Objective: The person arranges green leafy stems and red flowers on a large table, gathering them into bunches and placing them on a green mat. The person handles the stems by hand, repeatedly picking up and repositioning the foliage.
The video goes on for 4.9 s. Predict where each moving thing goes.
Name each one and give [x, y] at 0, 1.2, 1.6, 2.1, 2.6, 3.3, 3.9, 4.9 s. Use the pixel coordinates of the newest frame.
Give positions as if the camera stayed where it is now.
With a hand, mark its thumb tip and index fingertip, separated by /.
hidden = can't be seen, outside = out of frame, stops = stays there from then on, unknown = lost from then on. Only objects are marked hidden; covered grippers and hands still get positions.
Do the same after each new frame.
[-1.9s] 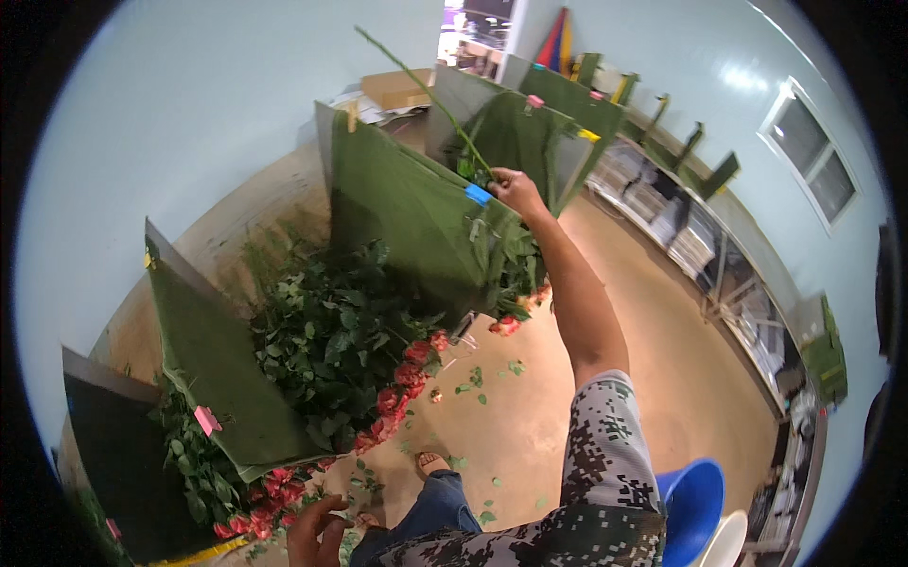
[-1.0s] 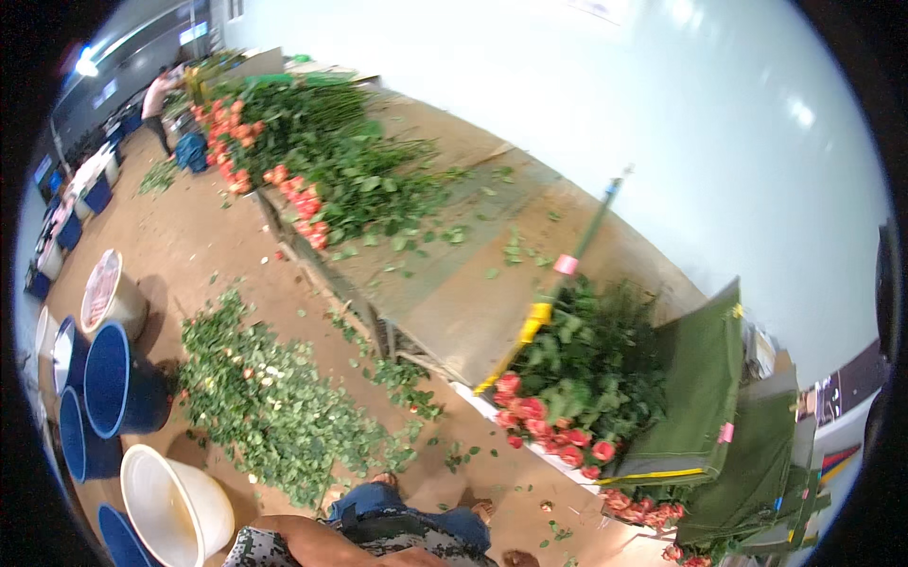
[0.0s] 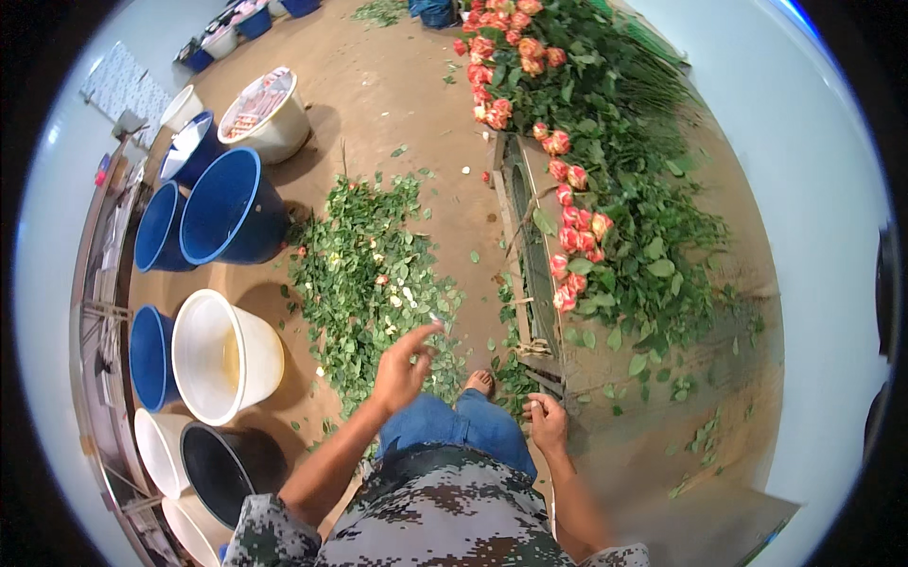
bunch of long-stemmed roses: hidden [635, 290] [642, 313] [645, 320] [640, 320] [633, 285] [650, 283] [660, 302]
leafy red rose stem: hidden hidden hidden hidden hidden [640, 402] [646, 404] [662, 392]
left hand: [425, 364]/[433, 330] [639, 277]/[641, 265] [642, 255]/[643, 242] [641, 303]/[644, 298] [630, 322]/[630, 310] [642, 293]/[635, 289] [652, 279]/[653, 274] [667, 299]/[672, 300]
right hand: [534, 403]/[530, 397] [637, 299]/[631, 307] [640, 326]/[635, 331] [648, 332]/[639, 333] [651, 330]/[639, 328] [642, 403]/[638, 407] [639, 405]/[641, 411] [634, 334]/[630, 340]

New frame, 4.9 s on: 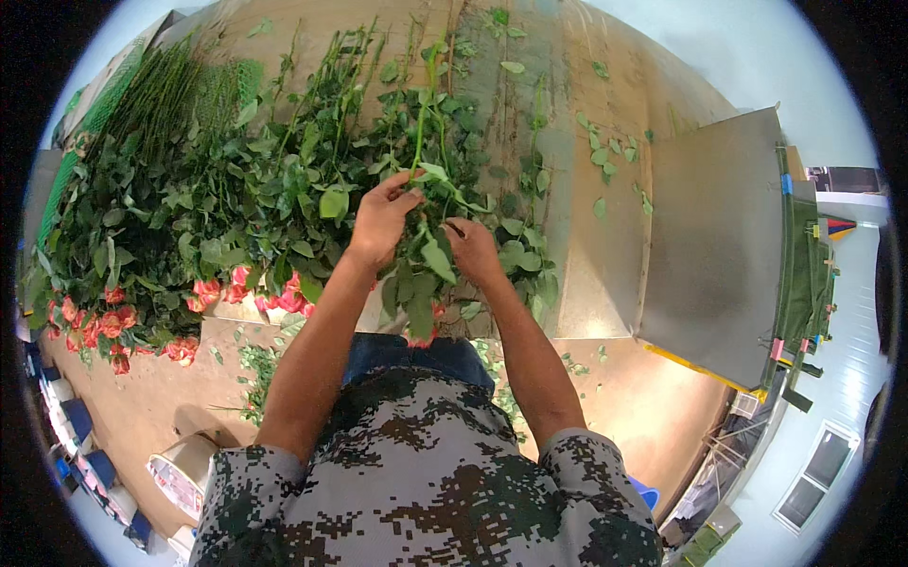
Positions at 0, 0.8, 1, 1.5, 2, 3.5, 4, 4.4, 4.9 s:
bunch of long-stemmed roses: [418, 198] [447, 211] [379, 198] [226, 241] [266, 213] [229, 223] [222, 238] [217, 227] [205, 232]
leafy red rose stem: hidden [406, 168] [406, 168] [403, 184] [526, 227] hidden hidden hidden hidden
leafy red rose stem: hidden hidden hidden hidden hidden [387, 190] [502, 222] [515, 215] hidden
left hand: [417, 191]/[421, 173] [456, 221]/[430, 197] [386, 219]/[378, 195] [246, 253]/[246, 243] [283, 234]/[283, 210] [238, 244]/[242, 222] [238, 258]/[240, 246] [231, 247]/[232, 232] [218, 252]/[220, 233]
right hand: [447, 229]/[453, 225] [450, 264]/[451, 248] [448, 221]/[445, 218] [418, 200]/[425, 205] [505, 254]/[516, 255] [379, 194]/[386, 180] [501, 229]/[512, 218] [512, 226]/[527, 219] [382, 187]/[384, 196]

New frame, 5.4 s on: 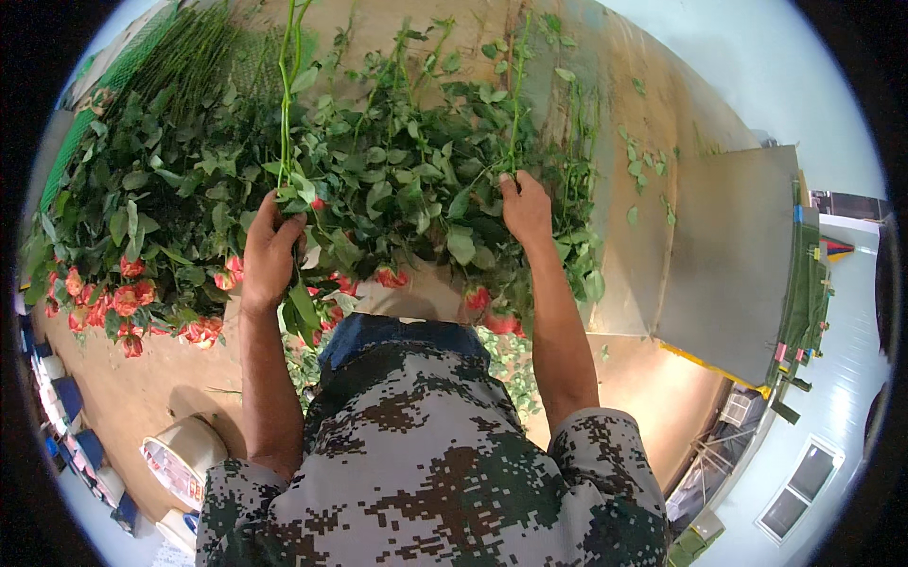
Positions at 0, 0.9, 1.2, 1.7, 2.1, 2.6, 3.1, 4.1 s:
bunch of long-stemmed roses: [287, 191] [275, 204] [262, 213] [298, 194] [357, 173] [360, 182] [347, 187] [322, 192]
leafy red rose stem: hidden [412, 158] [428, 171] [488, 184] [508, 186] [508, 198] [514, 201] hidden
leafy red rose stem: hidden hidden hidden hidden [442, 174] [442, 174] [442, 174] [472, 180]
left hand: [300, 217]/[304, 197] [288, 231]/[288, 212] [280, 238]/[281, 219] [307, 224]/[311, 204] [361, 203]/[365, 182] [366, 210]/[370, 191] [351, 213]/[353, 195] [329, 218]/[333, 201]
right hand: [507, 179]/[511, 183] [474, 175]/[484, 167] [424, 186]/[431, 184] [485, 192]/[480, 195] [505, 191]/[495, 193] [501, 209]/[506, 204] [506, 208]/[514, 203] [465, 187]/[480, 175]

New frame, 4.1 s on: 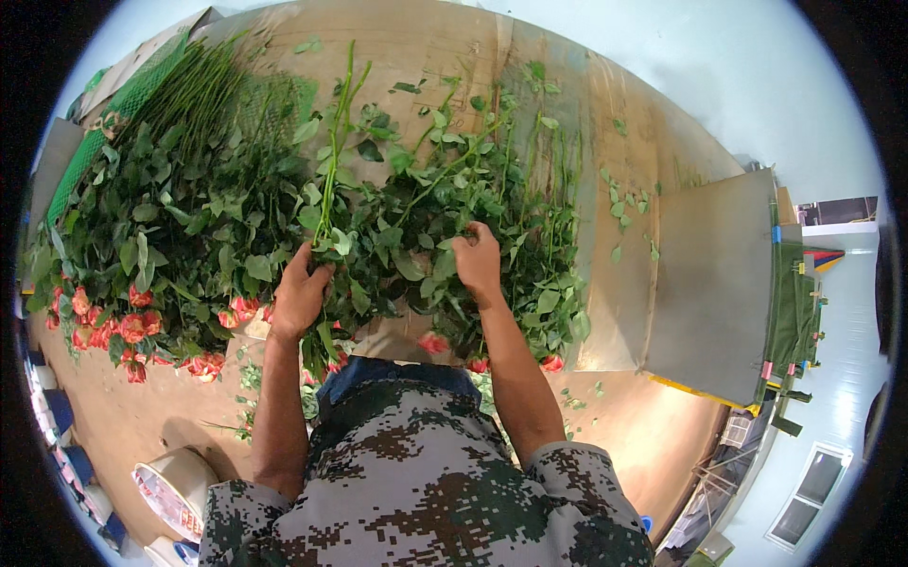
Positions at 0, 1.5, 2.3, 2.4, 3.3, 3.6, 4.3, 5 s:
bunch of long-stemmed roses: [322, 241] [261, 239] [290, 230] [297, 235] [265, 255] [282, 246] [325, 227] [223, 289]
leafy red rose stem: [461, 231] [465, 260] hidden hidden hidden hidden hidden hidden
rose with curved stem: hidden [314, 192] [341, 187] [345, 194] hidden hidden hidden hidden
leafy red rose stem: hidden hidden hidden hidden [466, 242] [477, 240] [544, 251] hidden
left hand: [329, 266]/[332, 250] [299, 248]/[298, 225] [317, 251]/[318, 232] [325, 252]/[326, 235] [304, 257]/[310, 249] [319, 253]/[326, 245] [366, 246]/[367, 236] [252, 286]/[258, 276]
right hand: [456, 236]/[469, 225] [455, 273]/[469, 267] [544, 270]/[559, 256] [529, 267]/[542, 251] [459, 253]/[459, 248] [471, 251]/[467, 237] [543, 270]/[542, 257] [399, 241]/[411, 238]

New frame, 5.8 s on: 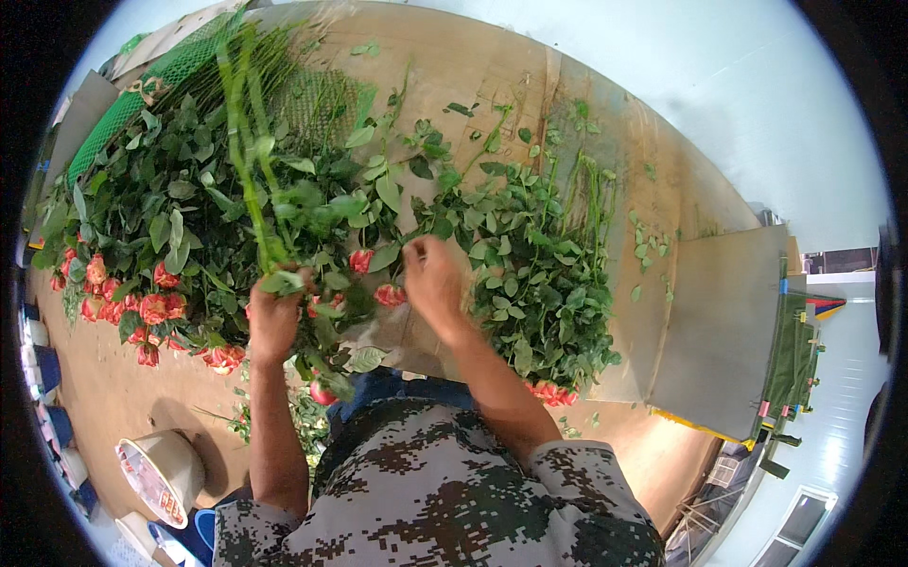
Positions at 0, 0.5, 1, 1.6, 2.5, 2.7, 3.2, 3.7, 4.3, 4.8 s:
bunch of long-stemmed roses: [277, 266] [271, 284] [282, 268] [198, 302] [258, 248] [264, 246] [228, 273] [185, 321] [190, 318] [217, 298]
leafy red rose stem: [443, 220] [486, 258] hidden hidden hidden hidden hidden hidden hidden hidden
leafy red rose stem: [383, 177] [383, 177] [383, 177] [390, 183] [497, 283] [503, 285] hidden hidden hidden hidden
bunch of leafy red roses: hidden hidden hidden [325, 193] [325, 193] [325, 193] [325, 193] [308, 210] [290, 205] [367, 219]
left hand: [307, 273]/[309, 272] [296, 282]/[302, 280] [306, 286]/[309, 276] [223, 341]/[214, 322] [277, 273]/[280, 267] [288, 282]/[287, 268] [235, 292]/[237, 283] [201, 335]/[203, 336] [212, 332]/[217, 337] [239, 323]/[243, 330]
right hand: [404, 256]/[415, 254] [473, 278]/[480, 270] [356, 335]/[352, 314] [387, 188]/[398, 190] [489, 307]/[503, 301] [494, 307]/[507, 301] [569, 318]/[596, 310] [325, 234]/[338, 220] [286, 225]/[326, 206] [383, 239]/[386, 235]

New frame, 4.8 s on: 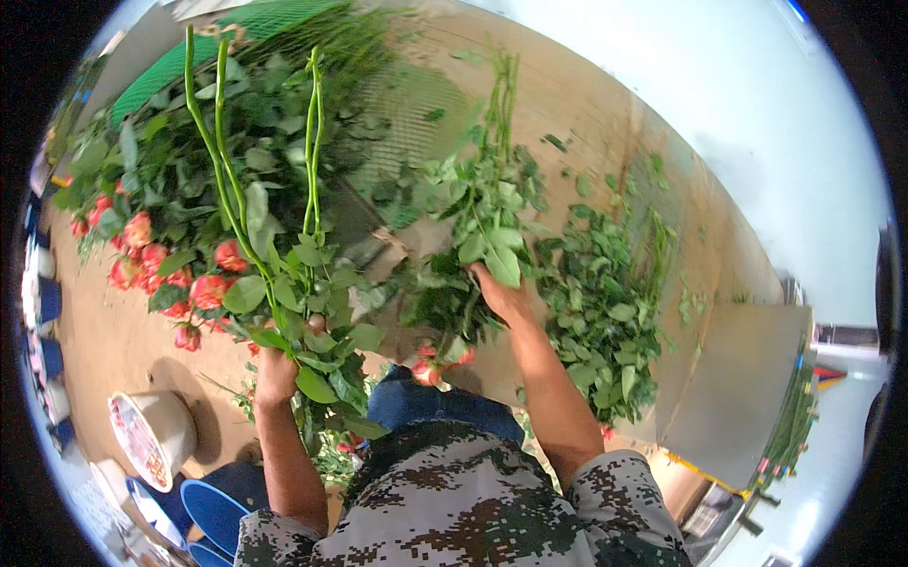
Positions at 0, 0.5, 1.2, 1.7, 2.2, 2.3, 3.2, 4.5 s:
bunch of long-stemmed roses: [291, 291] [443, 248] [485, 254] [479, 254] hidden hidden hidden hidden
bunch of leafy red roses: [475, 241] [544, 295] [544, 300] [541, 302] [538, 300] [541, 298] [554, 305] [614, 339]
left hand: [314, 323]/[316, 330] [443, 252]/[448, 241] [483, 250]/[473, 242] [478, 243]/[455, 222] [501, 307]/[513, 288] [500, 304]/[510, 285] [542, 306]/[532, 295] [580, 335]/[573, 325]
right hand: [473, 259]/[472, 254] [548, 311]/[548, 305] [532, 311]/[526, 307] [555, 319]/[552, 316] [535, 306]/[544, 309] [547, 305]/[553, 306] [544, 324]/[550, 321] [624, 349]/[636, 350]

